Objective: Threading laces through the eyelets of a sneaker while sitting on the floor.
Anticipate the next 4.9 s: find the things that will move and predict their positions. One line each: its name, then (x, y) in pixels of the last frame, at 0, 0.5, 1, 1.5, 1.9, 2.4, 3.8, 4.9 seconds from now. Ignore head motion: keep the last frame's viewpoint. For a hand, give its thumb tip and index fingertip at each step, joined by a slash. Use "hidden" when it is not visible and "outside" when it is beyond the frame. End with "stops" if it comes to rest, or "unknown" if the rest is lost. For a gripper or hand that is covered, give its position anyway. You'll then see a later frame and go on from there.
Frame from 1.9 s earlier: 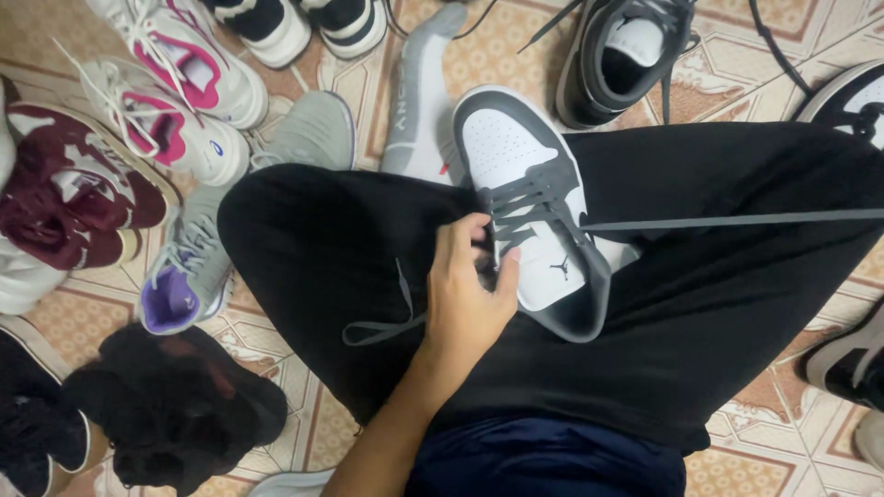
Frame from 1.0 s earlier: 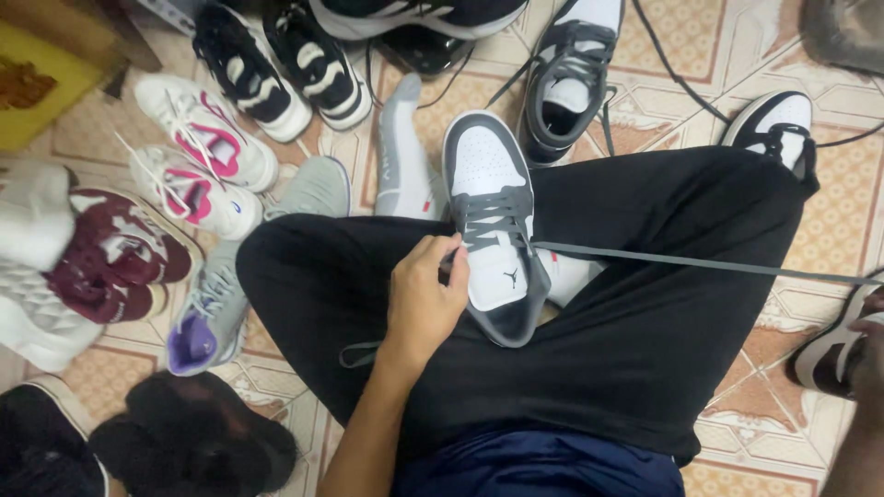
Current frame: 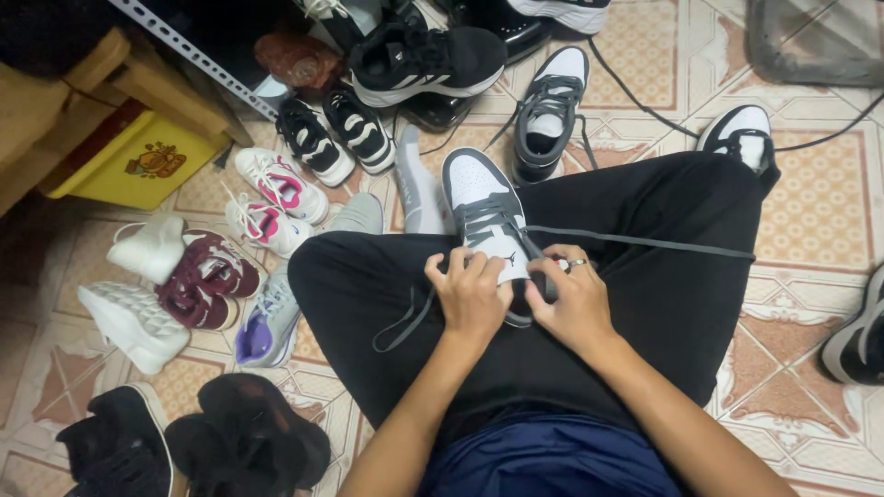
left hand: (504, 274)/(501, 270) (497, 276)/(495, 282) (508, 292)/(495, 293) (507, 309)/(470, 286) (499, 304)/(492, 277) (504, 307)/(502, 283) (477, 268)/(485, 266) (473, 267)/(469, 262)
right hand: (530, 284)/(532, 270) (535, 282)/(533, 277) (541, 283)/(539, 284) (543, 276)/(542, 269) (547, 273)/(537, 279) (558, 281)/(560, 264) (548, 243)/(548, 249) (572, 219)/(565, 219)

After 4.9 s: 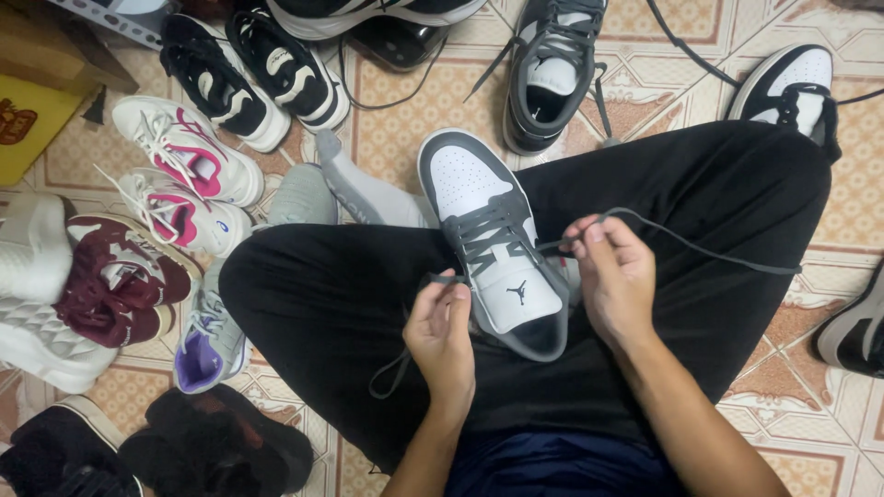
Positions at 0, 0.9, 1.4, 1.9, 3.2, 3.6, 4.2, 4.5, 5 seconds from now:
grey and white sneaker: (493, 243) (491, 241) (491, 240) (489, 239) (484, 226) (476, 228) (469, 227) (469, 229) (463, 235)
flat grey shoelace: (539, 248) (551, 245) (544, 245) (534, 245) (489, 235) (472, 241) (461, 248) (464, 252) (457, 260)
left hand: (462, 290)/(455, 279) (485, 303)/(466, 282) (490, 303)/(464, 282) (487, 302)/(464, 284) (475, 304)/(459, 286) (469, 301)/(454, 282) (468, 300)/(454, 284) (474, 305)/(460, 290) (468, 308)/(458, 292)
right hand: (590, 230)/(580, 227) (830, 191)/(814, 195) unknown

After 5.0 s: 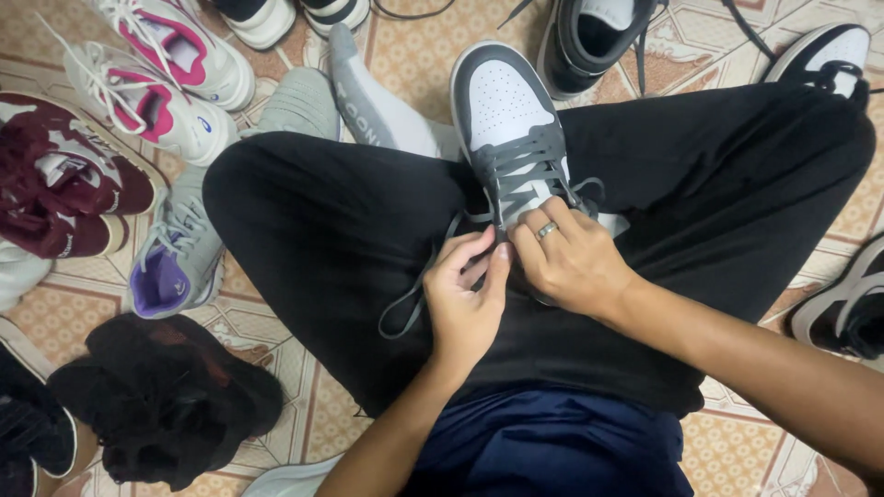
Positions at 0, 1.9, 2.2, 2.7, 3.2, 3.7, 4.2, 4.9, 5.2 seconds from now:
grey and white sneaker: (519, 163) (542, 159) (542, 161) (537, 166) (545, 172) (548, 169) (548, 173) (544, 182) (555, 181)
flat grey shoelace: (517, 186) (578, 172) (578, 175) (576, 175) (589, 183) (579, 191) (571, 174) (583, 181) (571, 176)
left hand: (507, 249)/(496, 231) (562, 192)/(558, 182) (562, 192)/(562, 186) (553, 186)/(547, 196) (583, 207)/(565, 196) (599, 211)/(567, 212) (581, 198)/(564, 213) (587, 224)/(537, 244) (581, 219)/(559, 173)
right hand: (521, 228)/(532, 243) (816, 202)/(840, 205) (587, 218)/(605, 194) (575, 215)/(586, 204) (579, 216)/(592, 208) (582, 214)/(594, 211) (587, 213)/(599, 213) stops

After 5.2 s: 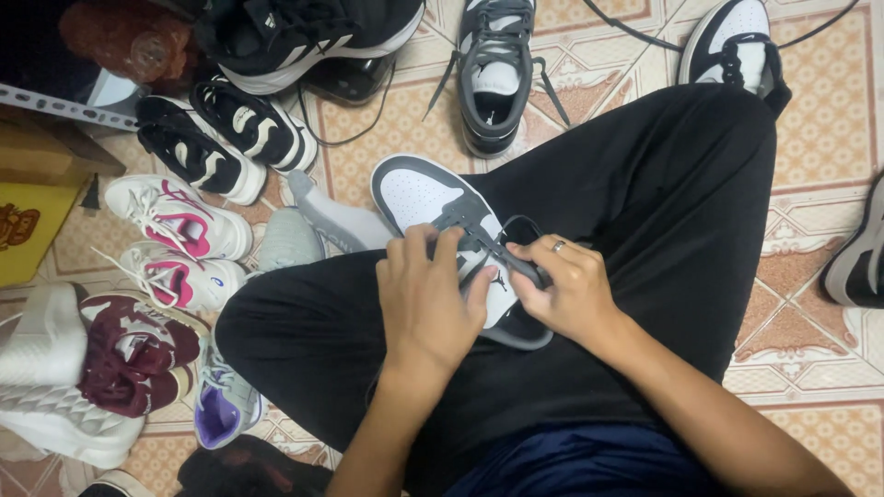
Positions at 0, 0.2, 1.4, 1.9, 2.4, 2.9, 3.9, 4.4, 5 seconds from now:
grey and white sneaker: (466, 246) (465, 244) (467, 252) (464, 254) (464, 271) (464, 271) (464, 271) (463, 268) (467, 275)
flat grey shoelace: (470, 242) (470, 236) (446, 312) (425, 320) (486, 382) (656, 453) (516, 204) (523, 208) (557, 213)
left hand: (491, 274)/(458, 243) (490, 267)/(476, 250) (396, 414)/(388, 419) (332, 430)/(348, 428) outside/(436, 495) outside/(642, 493) (466, 251)/(476, 257) (468, 260)/(475, 236) (468, 277)/(466, 276)
right hand: (508, 264)/(515, 259) (507, 264)/(514, 258) (524, 260)/(522, 253) (511, 264)/(507, 249) (508, 385)/(522, 360) (640, 450)/(616, 345) outside unknown

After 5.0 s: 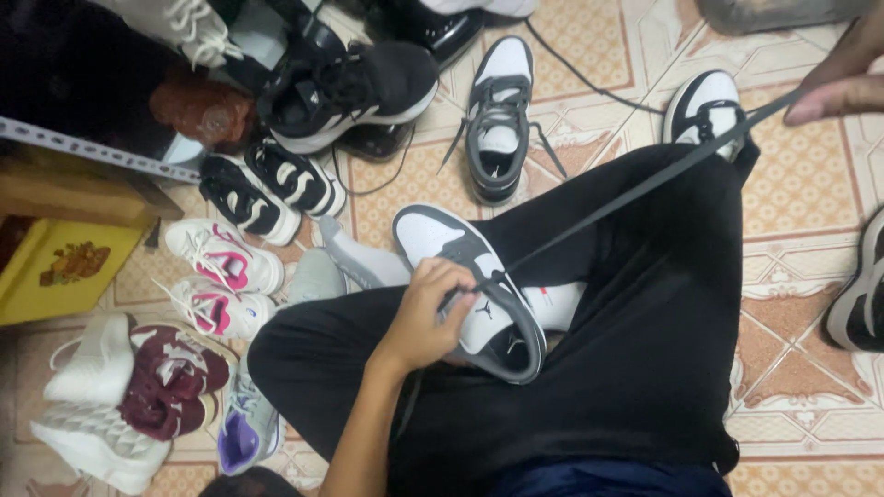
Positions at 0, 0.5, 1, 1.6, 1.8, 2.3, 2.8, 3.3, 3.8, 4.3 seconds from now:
grey and white sneaker: (472, 293) (481, 302) (476, 287) (467, 268) (468, 267) (474, 251) (473, 246) (469, 245) stops
flat grey shoelace: (552, 242) (529, 281) (441, 278) (441, 269) (455, 263) (469, 267) (471, 261) (466, 260) (462, 257) (460, 256)
left hand: (474, 295)/(472, 294) (470, 311)/(481, 331) (374, 283)/(396, 309) (350, 292)/(338, 290) (458, 292)/(456, 290) (489, 277)/(485, 265) (491, 276)/(489, 267) (491, 276)/(486, 265) (490, 279)/(478, 261) (479, 262)/(476, 261)
right hand: (794, 113)/(791, 101) (642, 239)/(624, 240) (534, 274)/(499, 251) (479, 251)/(478, 243) (487, 256)/(488, 249) (494, 264)/(496, 260) (503, 259)/(508, 256) (488, 255)/(490, 251) (480, 255)/(486, 252) (478, 262)/(485, 260)

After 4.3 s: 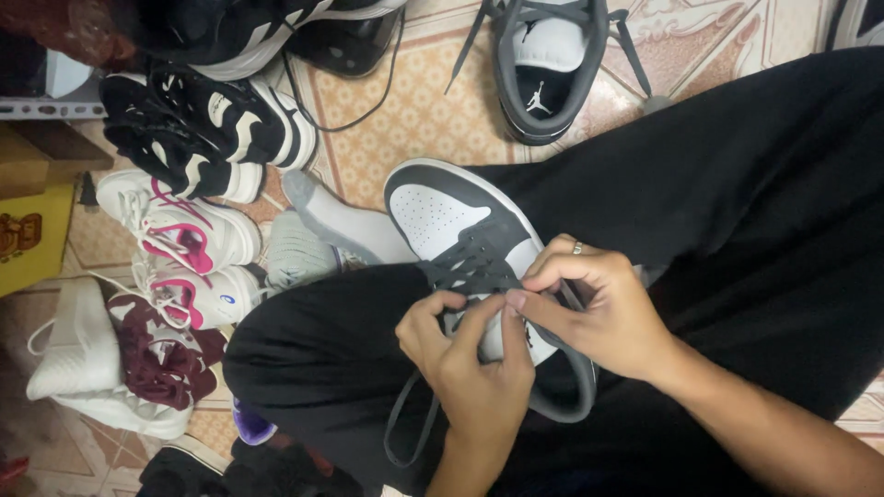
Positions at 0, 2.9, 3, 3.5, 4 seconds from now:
grey and white sneaker: (489, 283) (474, 331) (476, 332) (500, 334) (498, 321)
flat grey shoelace: (481, 283) (468, 328) (468, 328) (510, 304) (507, 299)
left hand: (511, 300)/(506, 299) outside outside (512, 332)/(521, 308) (516, 321)/(515, 320)
right hand: (510, 301)/(520, 303) (528, 306)/(522, 299) stops

